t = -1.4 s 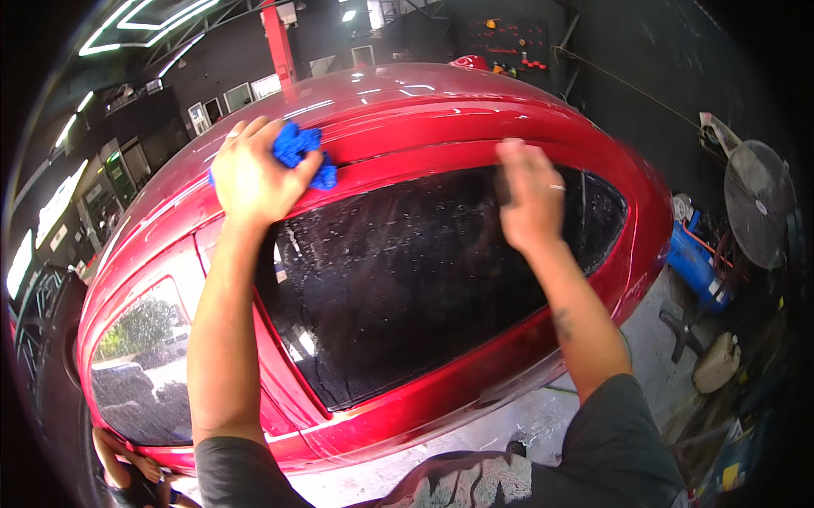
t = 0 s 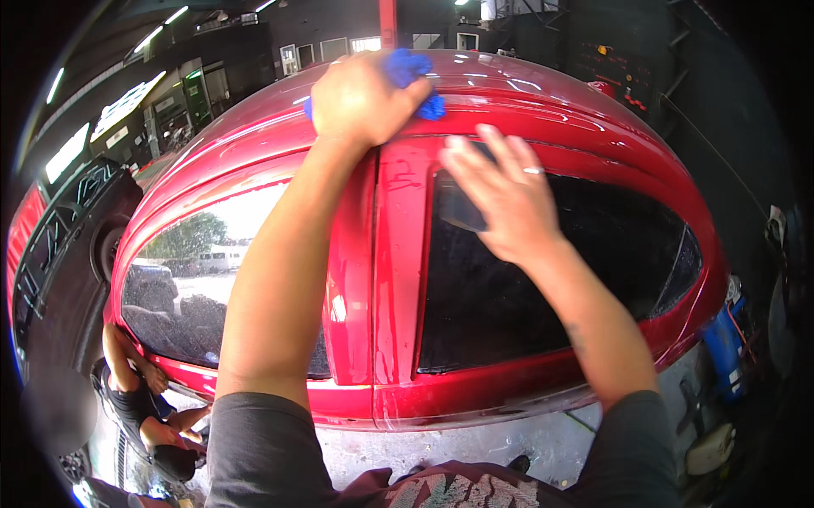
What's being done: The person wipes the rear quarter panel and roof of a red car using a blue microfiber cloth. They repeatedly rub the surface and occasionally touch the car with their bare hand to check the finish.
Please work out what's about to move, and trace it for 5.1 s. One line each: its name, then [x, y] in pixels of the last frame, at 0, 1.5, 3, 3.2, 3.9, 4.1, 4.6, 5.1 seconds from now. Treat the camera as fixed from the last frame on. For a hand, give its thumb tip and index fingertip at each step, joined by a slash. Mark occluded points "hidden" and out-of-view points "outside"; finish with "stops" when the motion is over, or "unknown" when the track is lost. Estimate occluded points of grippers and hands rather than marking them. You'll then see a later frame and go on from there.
blue microfiber cloth: [407, 79] [415, 74] [394, 73] [388, 78] [396, 77] [389, 77] [393, 81] [383, 81]
dark gray clay pad: [463, 201] [492, 191] [482, 202] [449, 209] [585, 204] [531, 191] [625, 200] [519, 195]
left hand: [430, 81]/[408, 65] [424, 79]/[401, 62] [411, 75]/[388, 60] [408, 76]/[388, 63] [411, 76]/[391, 63] [407, 77]/[386, 68] [411, 78]/[389, 66] [401, 79]/[381, 72]
right hand: [491, 206]/[466, 150] [487, 196]/[455, 154] [487, 207]/[492, 154] [471, 213]/[467, 153] [576, 202]/[588, 163] [536, 203]/[541, 157] [621, 196]/[632, 167] [535, 204]/[537, 153]

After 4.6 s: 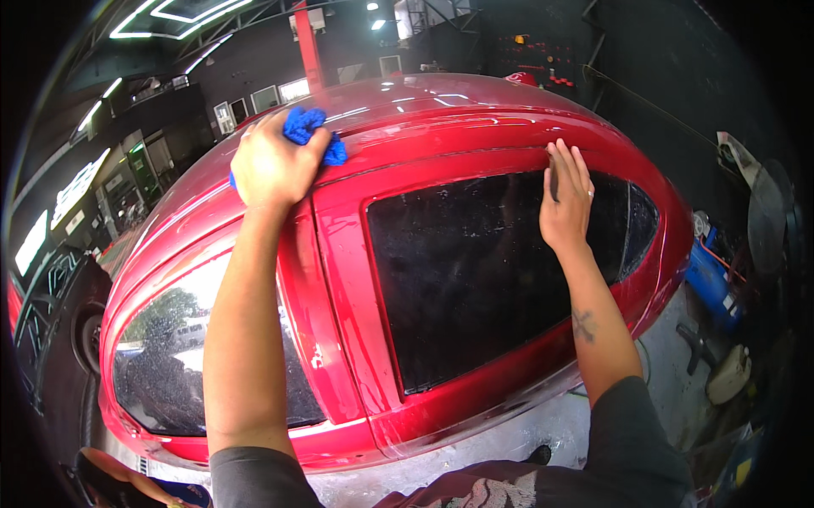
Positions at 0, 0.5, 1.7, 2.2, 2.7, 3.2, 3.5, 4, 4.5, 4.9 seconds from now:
blue microfiber cloth: [309, 132] [300, 134] [295, 137] [300, 136] [305, 133] [302, 134] [295, 134] [333, 133] [481, 106] [531, 108]
dark gray clay pad: [553, 180] [448, 207] [423, 195] [438, 193] [372, 214] [390, 210] [460, 185] [533, 163] [593, 173] [651, 178]
left hand: [323, 126]/[303, 119] [314, 130]/[297, 126] [317, 130]/[299, 124] [317, 130]/[299, 123] [323, 130]/[307, 123] [317, 128]/[300, 119] [311, 128]/[291, 120] [354, 122]/[333, 112] [497, 106]/[474, 96] [541, 109]/[525, 97]
right hand: [548, 178]/[553, 147] [466, 210]/[455, 163] [443, 189]/[428, 148] [450, 180]/[440, 141] [393, 211]/[370, 165] [409, 206]/[392, 160] [467, 184]/[465, 139] [536, 168]/[546, 136] [587, 172]/[599, 147] [635, 174]/[639, 161]

